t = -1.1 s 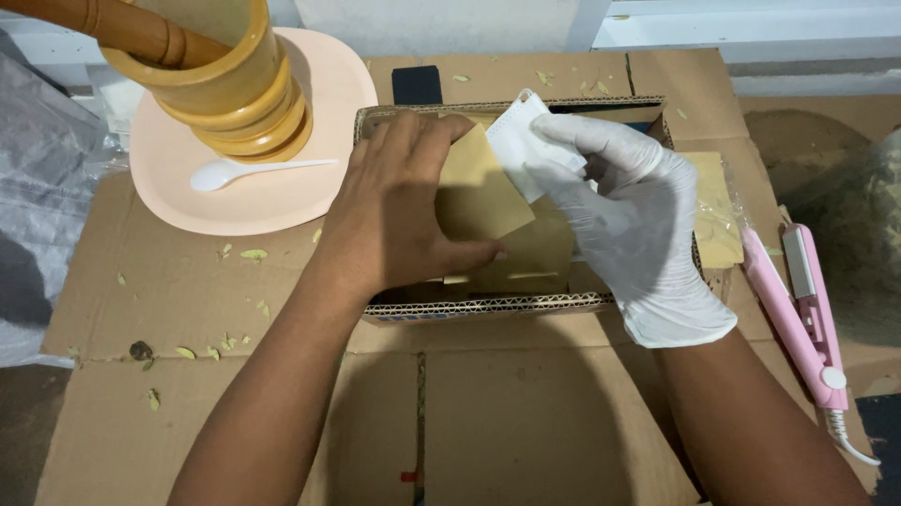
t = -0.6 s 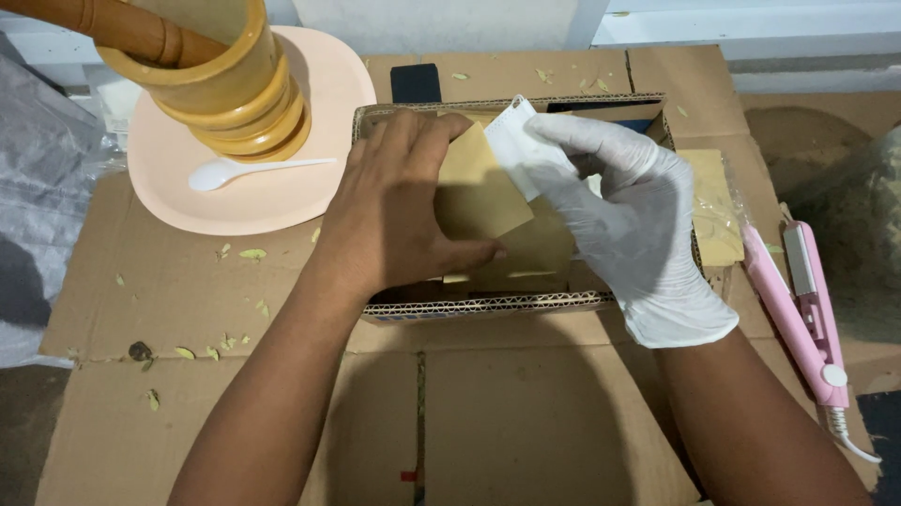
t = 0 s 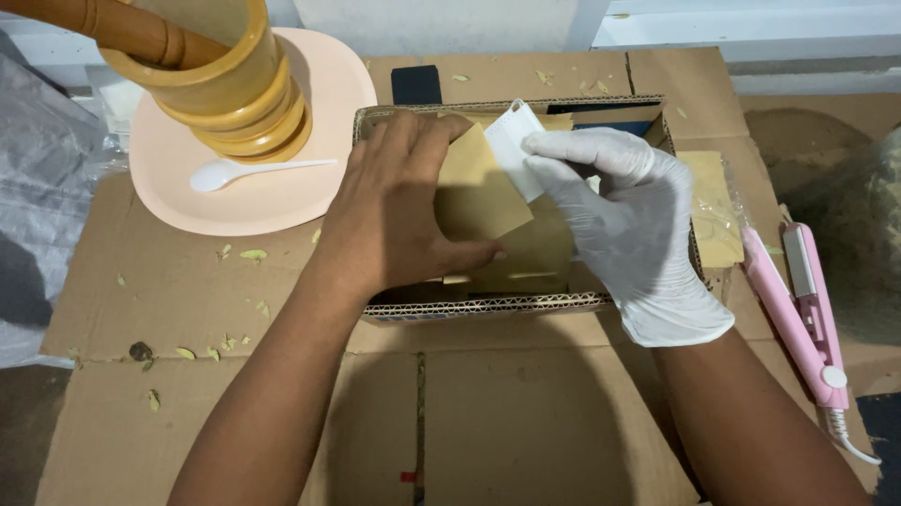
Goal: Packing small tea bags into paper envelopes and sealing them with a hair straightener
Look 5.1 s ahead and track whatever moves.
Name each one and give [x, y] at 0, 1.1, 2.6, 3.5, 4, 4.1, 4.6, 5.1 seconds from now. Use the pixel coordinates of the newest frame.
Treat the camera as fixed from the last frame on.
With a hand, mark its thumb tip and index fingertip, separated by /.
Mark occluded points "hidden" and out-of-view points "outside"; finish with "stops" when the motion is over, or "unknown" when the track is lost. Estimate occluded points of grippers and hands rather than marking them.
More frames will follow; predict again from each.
white tea bag with string: [520, 149] [505, 147] [513, 157] [510, 173] hidden hidden hidden hidden
left hand: [493, 256]/[464, 129] [493, 257]/[462, 124] [485, 252]/[472, 125] [478, 255]/[476, 129] [485, 257]/[481, 132] [481, 260]/[486, 131] [480, 256]/[480, 133] [482, 254]/[473, 125]
right hand: [531, 166]/[536, 141] [511, 174]/[503, 161] [519, 176]/[544, 93] [482, 210]/[537, 85] [493, 208]/[528, 96] [493, 209]/[525, 99] [489, 206]/[537, 93] [491, 200]/[546, 87]

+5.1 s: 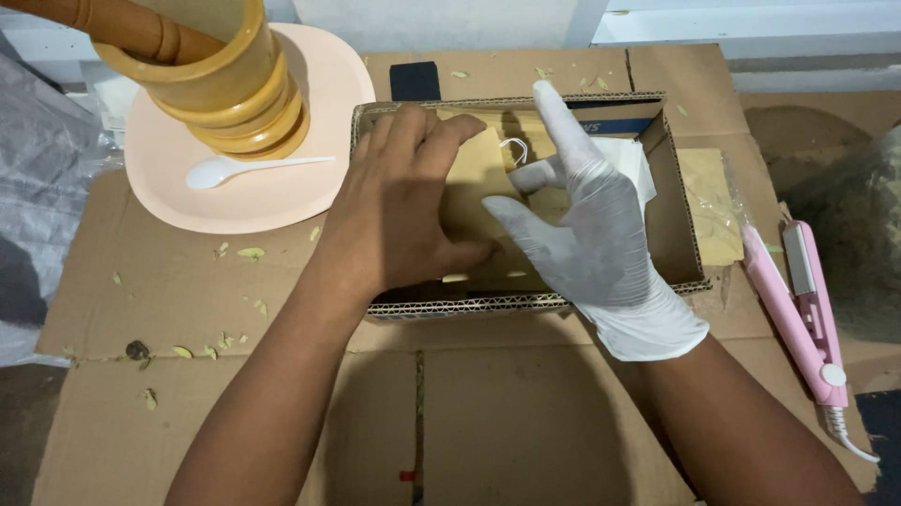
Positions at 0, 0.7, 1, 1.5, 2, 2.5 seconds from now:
brown paper envelope: [477, 186] [477, 185] [484, 171] [468, 147] [474, 128] [474, 126]
left hand: [483, 253]/[473, 122] [484, 252]/[472, 125] [487, 251]/[475, 114] [492, 232]/[451, 101] [468, 219]/[439, 101] [465, 215]/[427, 100]
right hand: [492, 197]/[548, 83] [483, 202]/[528, 93] [500, 184]/[546, 83] [468, 173]/outside [465, 154]/outside [478, 166]/outside

